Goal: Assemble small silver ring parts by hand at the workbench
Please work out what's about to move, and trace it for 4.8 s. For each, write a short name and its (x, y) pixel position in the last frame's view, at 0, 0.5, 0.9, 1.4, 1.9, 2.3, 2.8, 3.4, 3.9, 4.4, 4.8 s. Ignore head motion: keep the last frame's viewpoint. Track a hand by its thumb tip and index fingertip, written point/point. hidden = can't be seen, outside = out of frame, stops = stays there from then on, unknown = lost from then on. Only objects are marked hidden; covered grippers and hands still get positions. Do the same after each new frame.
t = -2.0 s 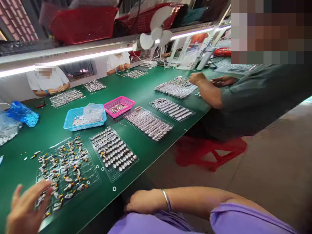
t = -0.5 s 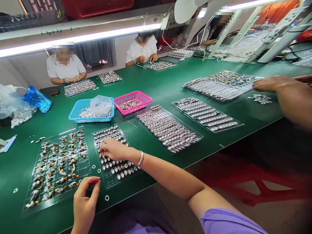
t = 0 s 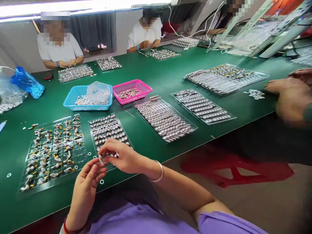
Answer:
white earbud housing with orange flex circuit: (101, 161) (105, 172) (108, 173) (108, 175) (109, 171) (108, 174) (107, 174) (110, 176) (109, 176) stops
small silver-rimmed oval earbud cap: hidden (107, 170) (112, 170) (112, 172) (112, 172) (112, 172) (112, 172) hidden hidden hidden hidden
left hand: (95, 166)/(98, 161) (105, 175)/(103, 169) (109, 177)/(107, 173) (110, 178)/(107, 170) (109, 176)/(108, 171) (107, 179)/(108, 174) (108, 178)/(107, 171) (112, 178)/(110, 172) (112, 177)/(107, 172) (108, 175)/(105, 173) (108, 176)/(105, 177)
right hand: (105, 158)/(100, 156) (108, 173)/(102, 170) (111, 175)/(107, 171) (112, 176)/(110, 172) (114, 174)/(114, 175) (110, 174)/(114, 175) (112, 176)/(110, 172) (114, 175)/(106, 175) (113, 174)/(108, 179) (112, 173)/(108, 174) (111, 173)/(107, 174)

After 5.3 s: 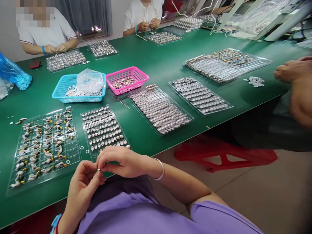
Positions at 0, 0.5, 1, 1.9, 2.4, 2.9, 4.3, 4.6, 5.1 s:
left hand: (101, 173)/(96, 171) (102, 172)/(101, 167) (103, 170)/(103, 163) (103, 172)/(102, 166) (102, 172)/(102, 168) (100, 170)/(100, 167) (102, 171)/(98, 170) (102, 172)/(103, 174) (102, 172)/(101, 171)
right hand: (103, 171)/(102, 172) (106, 170)/(99, 172) (106, 169)/(101, 172) (106, 167)/(104, 168) (104, 168)/(104, 166) (106, 170)/(103, 168) (105, 168)/(105, 165) (106, 167)/(104, 165) (104, 170)/(101, 162)

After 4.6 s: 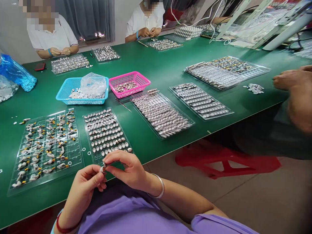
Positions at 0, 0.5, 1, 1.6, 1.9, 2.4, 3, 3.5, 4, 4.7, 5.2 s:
left hand: (105, 173)/(105, 175) (104, 174)/(103, 172) (105, 174)/(104, 174) (105, 175)/(105, 174) (105, 174)/(105, 175) (101, 173)/(101, 175) (104, 169)/(104, 174) (105, 172)/(107, 173) (104, 170)/(105, 172) (104, 172)/(107, 176) (106, 172)/(108, 181)
right hand: (108, 168)/(106, 166) (106, 171)/(104, 163) (108, 168)/(103, 166) (107, 168)/(103, 166) (107, 167)/(99, 164) (104, 169)/(97, 171) (106, 168)/(100, 169) (106, 168)/(101, 168) (108, 167)/(100, 164) (107, 170)/(103, 169) (109, 170)/(104, 172)

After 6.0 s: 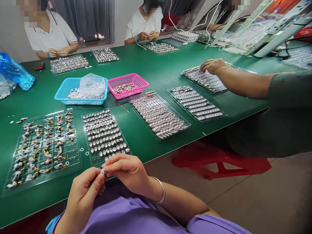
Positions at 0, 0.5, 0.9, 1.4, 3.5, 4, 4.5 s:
white earbud housing with orange flex circuit: (103, 172) (102, 173) (102, 174) (103, 176) (113, 203) (112, 195) (111, 186)
right hand: (109, 172)/(104, 176) (107, 173)/(103, 175) (105, 174)/(101, 177) (107, 175)/(104, 179) (116, 204)/(112, 200) (125, 225)/(129, 231) (114, 186)/(108, 183)

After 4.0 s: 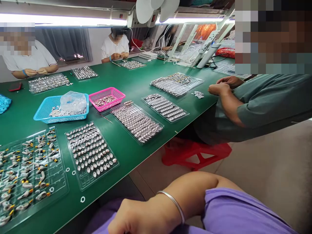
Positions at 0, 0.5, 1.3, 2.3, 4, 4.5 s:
white earbud housing with orange flex circuit: (102, 217) (100, 207) (97, 191) (99, 198) outside (99, 202)
right hand: outside (103, 206)/(97, 205) (99, 188)/(93, 189) (103, 195)/(95, 194) outside (101, 198)/(97, 196)

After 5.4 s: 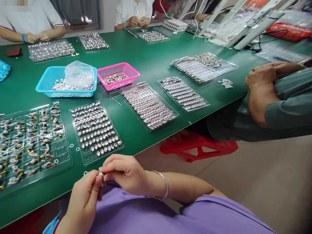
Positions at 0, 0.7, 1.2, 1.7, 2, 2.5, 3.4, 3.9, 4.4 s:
white earbud housing with orange flex circuit: (101, 176) (101, 178) (107, 194) (111, 220) (108, 195) (106, 188) (100, 182) stops
left hand: (103, 176)/(101, 195) (103, 177)/(100, 195) (111, 188)/(108, 207) (118, 205)/(113, 230) (111, 187)/(113, 208) (108, 182)/(109, 199) (102, 184)/(102, 204) (101, 186)/(102, 204) (99, 183)/(101, 202)
right hand: (105, 176)/(100, 175) (105, 174)/(99, 175) (109, 193)/(110, 191) (110, 224)/(115, 209) (111, 197)/(110, 187) (108, 195)/(108, 181) (107, 181)/(98, 183) (106, 182)/(101, 184) (103, 184)/(101, 178)

